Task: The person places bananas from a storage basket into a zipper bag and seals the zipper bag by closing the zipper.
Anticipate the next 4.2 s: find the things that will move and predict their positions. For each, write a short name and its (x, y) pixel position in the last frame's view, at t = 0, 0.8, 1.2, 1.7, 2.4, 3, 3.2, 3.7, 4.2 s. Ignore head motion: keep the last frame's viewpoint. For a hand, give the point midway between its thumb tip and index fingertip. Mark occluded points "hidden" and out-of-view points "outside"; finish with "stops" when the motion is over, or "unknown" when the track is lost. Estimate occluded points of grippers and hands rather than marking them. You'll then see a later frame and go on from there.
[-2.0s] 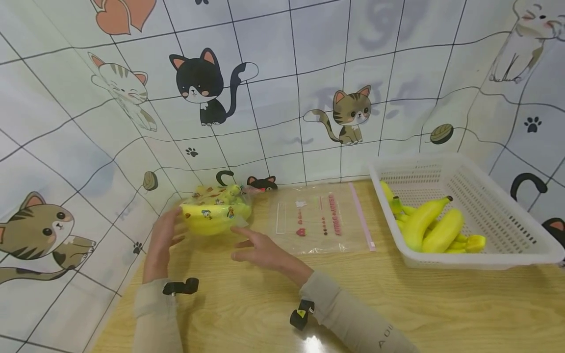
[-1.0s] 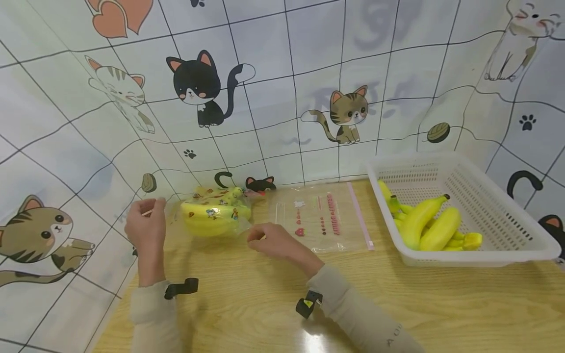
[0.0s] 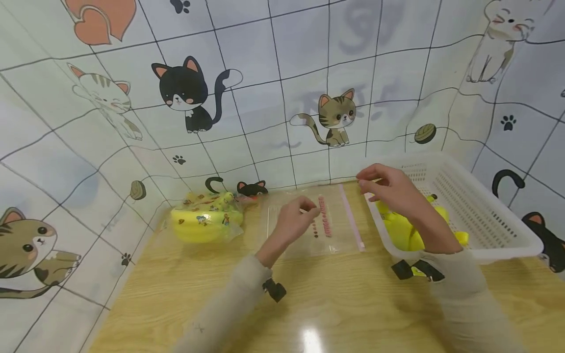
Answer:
clear zipper bag with pink zip: (316, 222) (308, 222) (306, 222) (297, 220) (302, 234) (298, 223) (301, 228) (295, 226) (293, 227)
left hand: (321, 209) (354, 221) (349, 218) (342, 208) (316, 216) (293, 210) (296, 211) (284, 204) (284, 210)
right hand: (361, 180) (396, 168) (399, 166) (379, 174) (317, 204) (320, 212) (319, 218) (325, 216) (324, 221)

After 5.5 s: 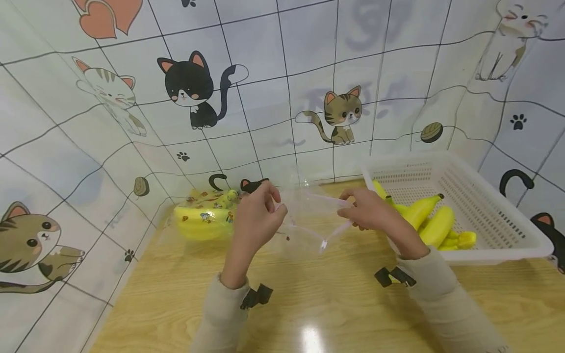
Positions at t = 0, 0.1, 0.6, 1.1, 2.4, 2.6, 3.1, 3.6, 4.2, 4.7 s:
clear zipper bag with pink zip: (305, 221) (307, 221) (306, 215) (304, 215) (291, 220) stops
single yellow banana: (418, 213) (418, 213) (418, 213) (418, 213) (418, 213) (418, 213) (408, 206) (382, 151) (298, 160) (291, 202)
left hand: (282, 204) (286, 200) (280, 199) (283, 197) (268, 191) (268, 190) (269, 188) (272, 189) stops
right hand: (342, 208) (339, 207) (336, 197) (338, 195) (428, 195) (437, 204) (431, 177) (411, 111) (328, 125) (315, 169)

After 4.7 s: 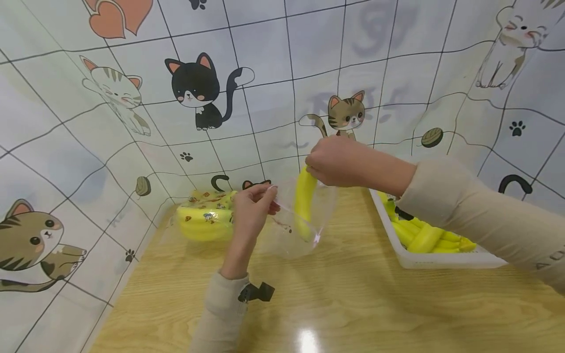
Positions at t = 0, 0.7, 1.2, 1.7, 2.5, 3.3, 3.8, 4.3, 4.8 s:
clear zipper bag with pink zip: (291, 222) (290, 220) (293, 223) (284, 220) (274, 218) (276, 219) (273, 219) (279, 220) (279, 219)
single yellow banana: (304, 203) (295, 212) (292, 219) (289, 228) (276, 244) stops
single yellow banana: (387, 202) (387, 202) (387, 202) (387, 202) (387, 202) (386, 199) (394, 196) (392, 157) (367, 146)
left hand: (279, 188) (281, 186) (281, 186) (270, 181) (256, 177) stops
right hand: (321, 172) (303, 184) (299, 194) (299, 189) (399, 192) (391, 206) (397, 186) (402, 142) (380, 126)

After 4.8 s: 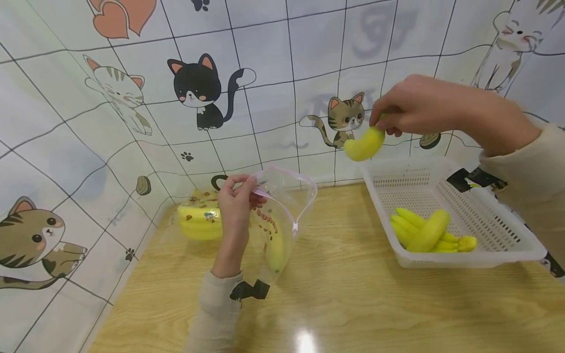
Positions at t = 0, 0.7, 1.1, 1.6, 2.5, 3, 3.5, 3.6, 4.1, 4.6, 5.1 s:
clear zipper bag with pink zip: (280, 218) (279, 223) (276, 229) stops
single yellow banana: (276, 245) (273, 249) (271, 253) (271, 249) (267, 246) stops
single yellow banana: (367, 145) (312, 174) (295, 202) (289, 211) (284, 242) (284, 245) stops
single yellow banana: (429, 231) (429, 231) (429, 231) (429, 231) (429, 231) (429, 231) (429, 231) (429, 231) (428, 248) (421, 237) (411, 216)
left hand: (257, 178) (258, 181) (257, 184) (258, 184) (260, 184) (262, 187) (262, 194) stops
right hand: (379, 127) (328, 156) (305, 187) (289, 206) (281, 190) (342, 180) (409, 219) (420, 228) (445, 245) (444, 233) (419, 213)

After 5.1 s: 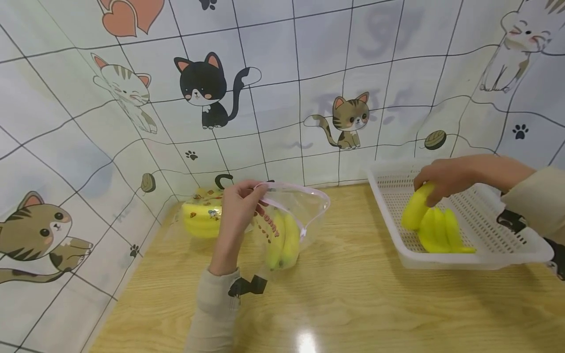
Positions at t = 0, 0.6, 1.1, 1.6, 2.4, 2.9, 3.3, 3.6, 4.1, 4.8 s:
single yellow banana: (417, 206) (399, 169) (359, 155) (319, 170) (301, 199) (293, 210) (291, 217) (289, 229) (287, 234) (288, 234)
right hand: (424, 203) (404, 169) (364, 156) (327, 164) (304, 198) (296, 203) (300, 205) (297, 205) (323, 189) (407, 220)

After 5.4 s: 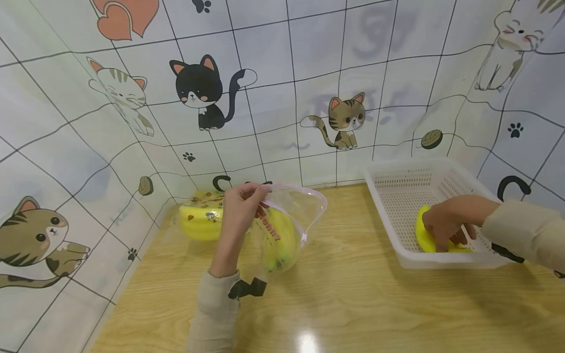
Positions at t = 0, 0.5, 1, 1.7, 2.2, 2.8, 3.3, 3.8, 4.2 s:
clear zipper bag with pink zip: (283, 224) (283, 223) (282, 223) (284, 222) (284, 222) (283, 224) (280, 226) (276, 229) (271, 231)
small bunch of bananas: (428, 233) (428, 230) (428, 227) (422, 183) (371, 172) (317, 177) (296, 195) (296, 201) (296, 206)

